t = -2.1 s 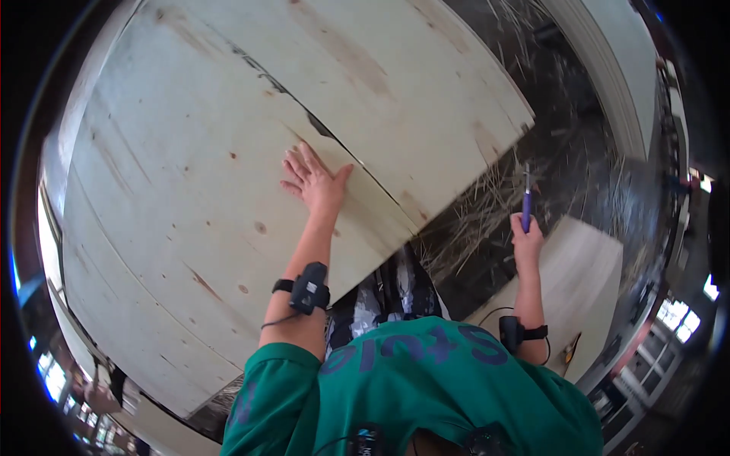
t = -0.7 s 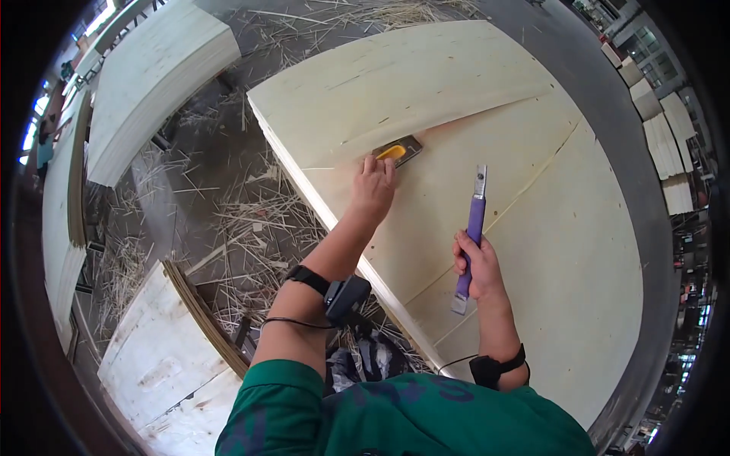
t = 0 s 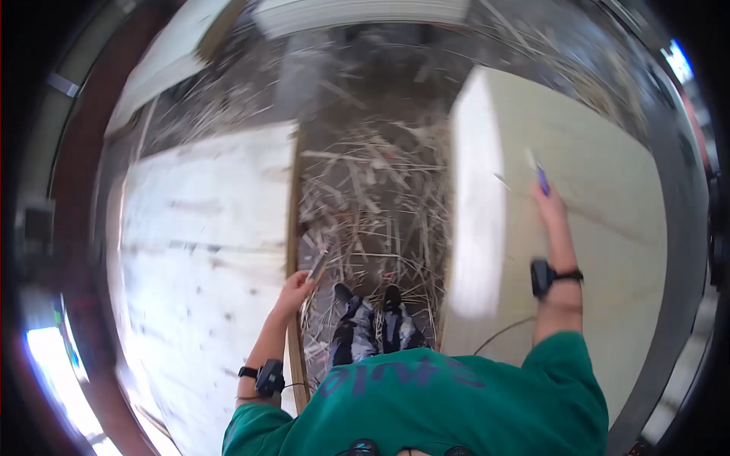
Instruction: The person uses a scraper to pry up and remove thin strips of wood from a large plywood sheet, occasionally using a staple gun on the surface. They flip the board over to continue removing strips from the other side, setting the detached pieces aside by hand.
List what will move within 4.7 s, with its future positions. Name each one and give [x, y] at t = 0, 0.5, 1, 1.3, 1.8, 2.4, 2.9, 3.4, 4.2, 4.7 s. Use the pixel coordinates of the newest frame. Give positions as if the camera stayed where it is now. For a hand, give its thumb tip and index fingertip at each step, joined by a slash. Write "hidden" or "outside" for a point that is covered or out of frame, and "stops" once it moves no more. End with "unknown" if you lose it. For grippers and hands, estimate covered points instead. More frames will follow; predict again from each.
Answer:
purple-handled scraper knife: [543, 182] [514, 233] [388, 208] [264, 235] [266, 240] [283, 273] [316, 276] [242, 227] [244, 224] [234, 233]
metal and yellow staple gun: [316, 268] [228, 327] [240, 327] [233, 314] [229, 326] stops
long wood veneer strip: [570, 205] [535, 230] [398, 182] [235, 189] [240, 220] [253, 223] stops
left hand: [312, 284]/[313, 276] [239, 332]/[228, 330] [241, 328]/[236, 323] [239, 322]/[224, 317] [279, 279]/[266, 268] [280, 280]/[268, 268] [286, 289]/[283, 274] [271, 288]/[258, 281] stops
right hand: [534, 186]/[542, 187] [499, 225]/[503, 232] [378, 198]/[381, 202] [258, 245]/[264, 241] [270, 245]/[264, 231] [293, 280]/[282, 266] [322, 280]/[314, 268] [240, 238]/[244, 230] [238, 231]/[244, 229] [235, 241]/[242, 235]

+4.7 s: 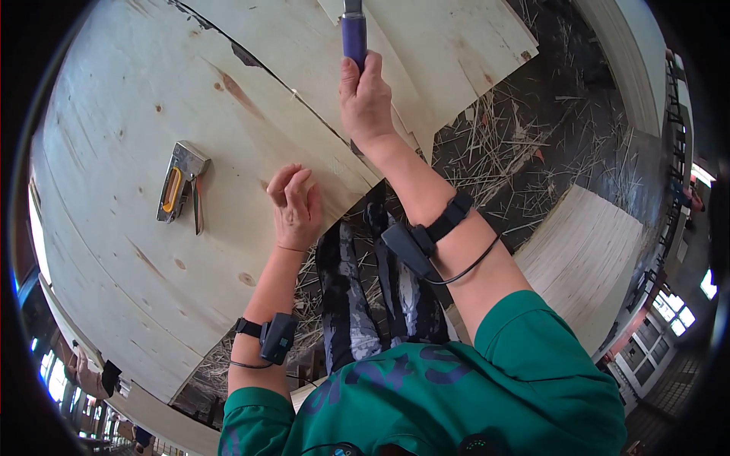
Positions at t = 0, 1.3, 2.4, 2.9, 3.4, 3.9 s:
purple-handled scraper knife: [355, 48] [402, 85] outside outside outside [338, 14]
long wood veneer strip: [388, 63] outside outside outside [346, 17] [328, 14]
left hand: [311, 188]/[307, 172] [269, 73]/[267, 55] [377, 52]/[348, 15] [376, 52]/[349, 20] [436, 113]/[416, 71] [418, 118]/[407, 83]
right hand: [345, 64]/[362, 66] [402, 107]/[421, 84] outside outside outside [330, 19]/[346, 11]

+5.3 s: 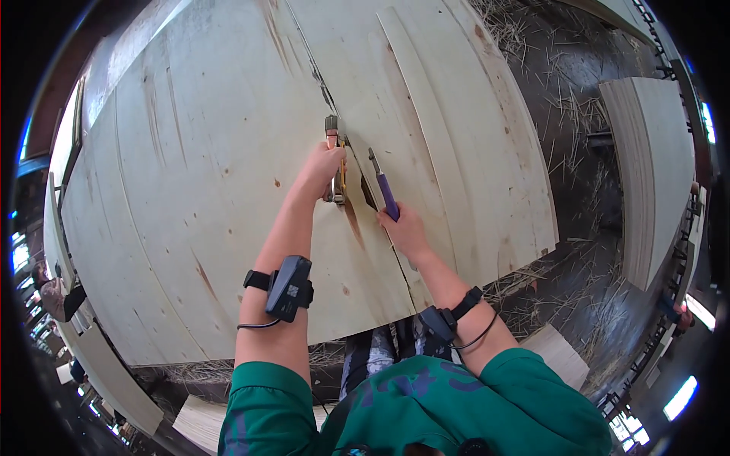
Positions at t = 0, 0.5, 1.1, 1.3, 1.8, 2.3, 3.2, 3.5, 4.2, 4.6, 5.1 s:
purple-handled scraper knife: [388, 196] [387, 170] [382, 166] [379, 167] [396, 176] [450, 167] [434, 155] [459, 253] [406, 206] [406, 246] [400, 237]
metal and yellow staple gun: [334, 160] [329, 134] [328, 110] [334, 150] [373, 200] [318, 194] [276, 194] [276, 194] [269, 204] [324, 252] [383, 252]
long wood veneer strip: [428, 120] [428, 120] [428, 120] [428, 120] [428, 120] [428, 120] [440, 139] [440, 147] [453, 180] stops
left hand: [342, 152]/[344, 152] [338, 126]/[336, 137] [341, 104]/[327, 119] [344, 137]/[338, 150] [381, 198]/[370, 205] [331, 202]/[317, 200] [399, 103]/[412, 83] [398, 99]/[413, 81] [285, 221]/[262, 200] [327, 254]/[327, 242] [389, 252]/[375, 248]
right hand: [380, 214]/[385, 215] [376, 192]/[383, 193] [370, 186]/[381, 185] [369, 189]/[383, 188] [387, 195]/[401, 193] [447, 179]/[452, 174] [436, 176]/[445, 165] [455, 263]/[463, 252] [400, 223]/[409, 222] [395, 260]/[403, 260] [394, 254]/[403, 252]

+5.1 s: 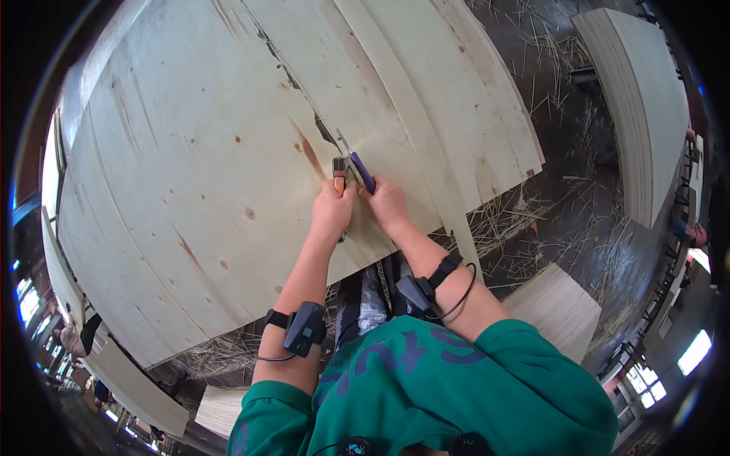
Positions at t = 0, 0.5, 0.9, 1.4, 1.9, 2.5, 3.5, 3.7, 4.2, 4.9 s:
purple-handled scraper knife: [363, 172] [373, 174] [446, 212] [474, 255] [266, 294] [147, 228] [87, 187] [153, 306] [97, 226] [95, 243]
metal and yellow staple gun: [341, 185] [347, 188] [366, 219] [286, 281] [210, 343] [129, 282] [119, 257] [118, 257] [90, 297] [90, 297]
long wood veneer strip: [411, 108] [411, 108] [411, 108] [433, 141] [221, 206] [144, 166] [170, 187] stops
left hand: [351, 186]/[338, 187] [358, 190]/[346, 195] [377, 223]/[361, 227] [295, 285]/[288, 284] [210, 349]/[209, 346] [127, 290]/[119, 288] [113, 260]/[102, 260] [111, 260]/[101, 257] [98, 212]/[90, 201] [97, 240]/[91, 235]
right hand: [359, 190]/[370, 188] [371, 197]/[385, 193] [439, 223]/[449, 221] [461, 262]/[467, 253] [261, 303]/[269, 295] [149, 238]/[152, 232] [88, 181]/[93, 188] [135, 268]/[148, 275] [102, 236]/[100, 222] [99, 253]/[99, 240]

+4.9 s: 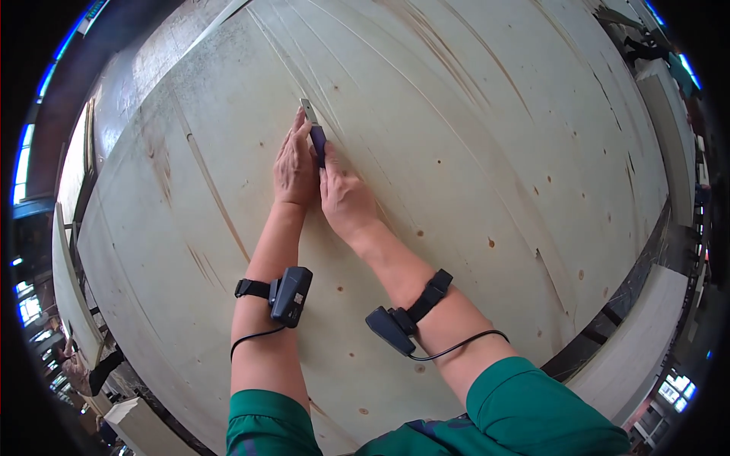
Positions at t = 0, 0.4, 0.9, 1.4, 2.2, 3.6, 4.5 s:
purple-handled scraper knife: [318, 145] [297, 166] [311, 239] [288, 280] [289, 339] [407, 434] [391, 412]
thin wood veneer offcut: hidden hidden [302, 147] [302, 147] [302, 147] [302, 361] outside
left hand: [316, 144]/[311, 122] [297, 165]/[291, 144] [295, 230]/[299, 216] [270, 272]/[275, 259] [272, 332]/[279, 323] [332, 432]/[334, 425] [310, 429]/[307, 416]
right hand: [321, 169]/[332, 143] [302, 190]/[316, 163] [316, 268]/[326, 237] [292, 308]/[302, 279] [294, 362]/[301, 341] [401, 450]/[406, 433] [381, 425]/[394, 408]

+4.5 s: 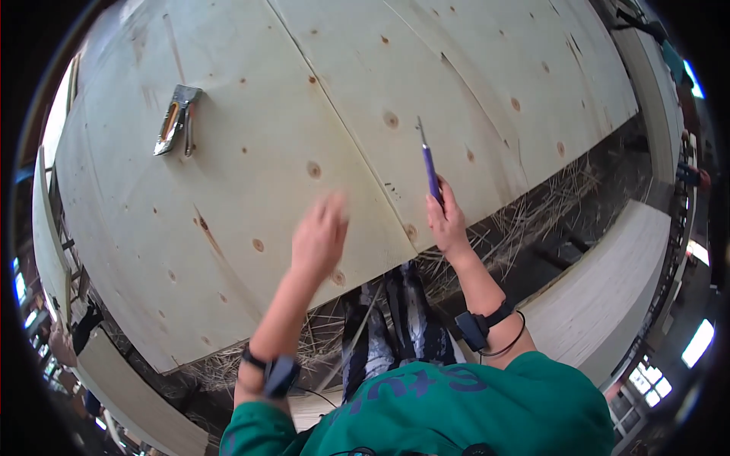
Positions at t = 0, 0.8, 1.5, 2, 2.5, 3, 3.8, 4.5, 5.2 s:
purple-handled scraper knife: [432, 177] [376, 178] [407, 244] [426, 291] [511, 253] [549, 112] [178, 378] [111, 362] [89, 319]
metal and yellow staple gun: [178, 121] [178, 121] [178, 121] [178, 121] [178, 121] [178, 121] [143, 261] [113, 346] [105, 328]
long wood veneer strip: [451, 51] [451, 51] [451, 51] [451, 51] [451, 51] [479, 15] [144, 219] [127, 265] [127, 265]
left hand: [341, 229]/[336, 205] [363, 174]/[365, 153] [389, 238]/[398, 221] [399, 279]/[418, 270] [403, 195]/[398, 187] [268, 88]/[235, 62] [111, 319]/[99, 305] [108, 373]/[97, 369] [95, 350]/[87, 346]
right hand: [426, 196]/[434, 174] [385, 203]/[388, 179] [412, 264]/[416, 242] [430, 307]/[435, 285] [507, 265]/[509, 248] [546, 131]/[556, 118] [179, 392]/[185, 379] [114, 369]/[113, 361] [92, 326]/[93, 323]

